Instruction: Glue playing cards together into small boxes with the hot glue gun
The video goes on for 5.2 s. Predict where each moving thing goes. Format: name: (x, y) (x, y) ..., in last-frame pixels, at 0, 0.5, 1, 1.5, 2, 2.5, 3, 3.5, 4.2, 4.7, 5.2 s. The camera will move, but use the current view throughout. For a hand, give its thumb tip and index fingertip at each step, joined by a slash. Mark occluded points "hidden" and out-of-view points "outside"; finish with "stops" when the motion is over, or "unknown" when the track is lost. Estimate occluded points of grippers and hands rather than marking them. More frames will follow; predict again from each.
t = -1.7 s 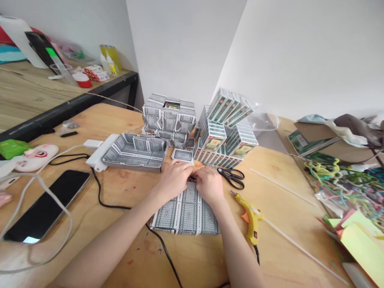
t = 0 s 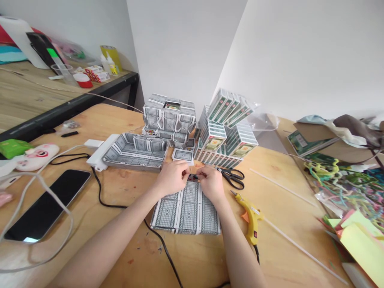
left hand: (185, 174)/(188, 177) (188, 174)/(191, 176) (187, 174)/(193, 174) (192, 174)/(190, 180) (192, 175)/(192, 179) (194, 175)/(192, 180) (184, 172)/(191, 172) unknown
right hand: (202, 176)/(195, 178) (198, 176)/(192, 175) (201, 176)/(195, 173) (199, 177)/(195, 178) (201, 177)/(196, 178) (201, 178)/(199, 182) (198, 175)/(193, 171) (197, 174)/(194, 176) (199, 175)/(195, 177) (200, 175)/(195, 178) (195, 175)/(190, 176)

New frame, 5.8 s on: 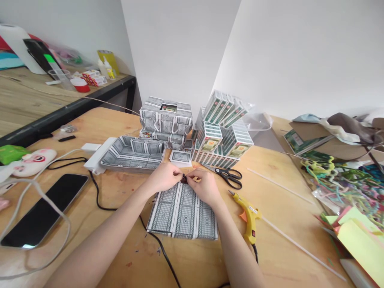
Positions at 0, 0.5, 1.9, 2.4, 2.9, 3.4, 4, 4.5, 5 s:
patterned playing-card box lid: (184, 210) (184, 209) (184, 210) (184, 210) (185, 214) (180, 216) (171, 214) (174, 209) (179, 212)
left hand: (181, 176)/(177, 185) (182, 177)/(181, 185) (184, 176)/(187, 180) (184, 180)/(189, 182) (187, 186)/(191, 190) unknown
right hand: (190, 178)/(185, 181) (190, 178)/(185, 180) (196, 180)/(188, 180) (198, 182)/(192, 186) (200, 187)/(193, 185) (195, 248)/(208, 190) (191, 234)/(190, 185) (208, 216)/(194, 195) (205, 221)/(215, 169)

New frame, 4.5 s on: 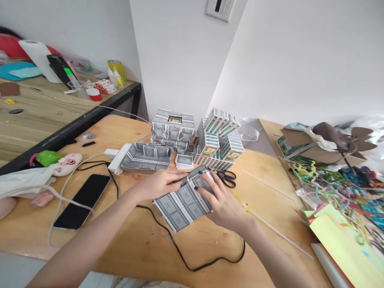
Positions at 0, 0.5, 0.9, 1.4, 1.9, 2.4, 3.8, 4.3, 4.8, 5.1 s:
patterned playing-card box lid: (183, 201) (187, 203) (191, 205) (194, 203) (194, 204) (194, 205) (190, 198) (193, 201) (195, 195) (197, 192)
yellow hot glue gun: (244, 206) (244, 206) (244, 206) (244, 206) (244, 206) (244, 206) (244, 206) (241, 205) (248, 203) (221, 201)
left hand: (182, 185)/(191, 175) (180, 195)/(189, 181) (180, 192)/(188, 186) (176, 192)/(185, 187) (177, 194)/(187, 193) (182, 198)/(187, 183) (177, 193)/(184, 184) (180, 193)/(186, 191) (181, 191)/(186, 187) (184, 191)/(187, 187)
right hand: (208, 206)/(198, 191) (205, 208)/(213, 172) (206, 191)/(206, 173) (205, 189)/(207, 171) (207, 194)/(207, 173) (209, 198)/(208, 175) (234, 197)/(235, 198) (233, 204)/(246, 210) (239, 208)/(243, 207) (215, 206)/(224, 199)

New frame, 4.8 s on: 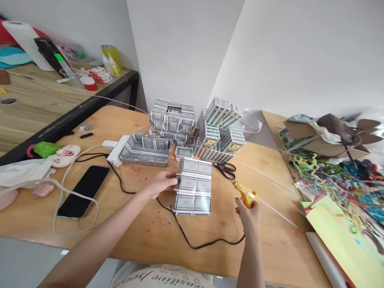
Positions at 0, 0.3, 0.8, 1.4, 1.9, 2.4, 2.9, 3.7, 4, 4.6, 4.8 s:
yellow hot glue gun: (247, 194) (220, 194) (206, 187) (204, 184) (203, 186) (201, 187) (208, 183) (203, 180) (202, 176) (203, 172) (209, 171)
left hand: (180, 183)/(185, 178) (183, 182)/(186, 178) (184, 183)/(187, 178) (184, 183)/(186, 180) (183, 184)/(185, 181) (183, 185)/(185, 180) (181, 176)/(183, 181) (183, 172)/(190, 173) stops
right hand: (237, 199)/(241, 198) (213, 197)/(223, 190) (211, 188)/(213, 184) (215, 183)/(209, 176) (214, 184)/(209, 180) (214, 184)/(208, 179) (220, 182)/(216, 181) (212, 183)/(211, 183) (212, 180)/(210, 180) (212, 176)/(208, 174) (213, 176)/(213, 173)

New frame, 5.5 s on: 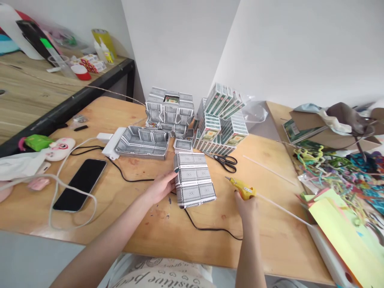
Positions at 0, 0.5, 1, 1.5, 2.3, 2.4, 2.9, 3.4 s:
left hand: (180, 173)/(185, 171) (179, 173)/(183, 169) (178, 172)/(183, 169) (175, 172)/(180, 171) (174, 180)/(174, 167) (173, 177)/(174, 170) (176, 175)/(179, 173) (176, 175)/(178, 173)
right hand: (237, 192)/(243, 195) (221, 178)/(226, 176) (197, 175)/(204, 168) stops

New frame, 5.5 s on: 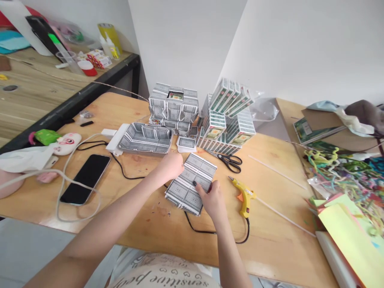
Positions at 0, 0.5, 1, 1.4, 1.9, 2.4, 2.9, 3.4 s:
patterned playing-card box lid: (191, 183) (191, 183) (191, 183) (193, 184) (191, 183) (199, 181) (204, 176) (207, 174)
left hand: (180, 167)/(180, 173) (178, 175)/(184, 178) (174, 176)/(180, 179) (174, 180)/(180, 178) (180, 174)/(176, 176) (178, 190)/(183, 170) (183, 193)/(184, 173) (191, 195)/(191, 163)
right hand: (198, 184)/(210, 189) (197, 184)/(210, 189) (197, 184)/(210, 189) (198, 184)/(210, 189) (200, 182)/(205, 184) (213, 188)/(219, 181) (215, 186)/(217, 173) (217, 186)/(218, 173)

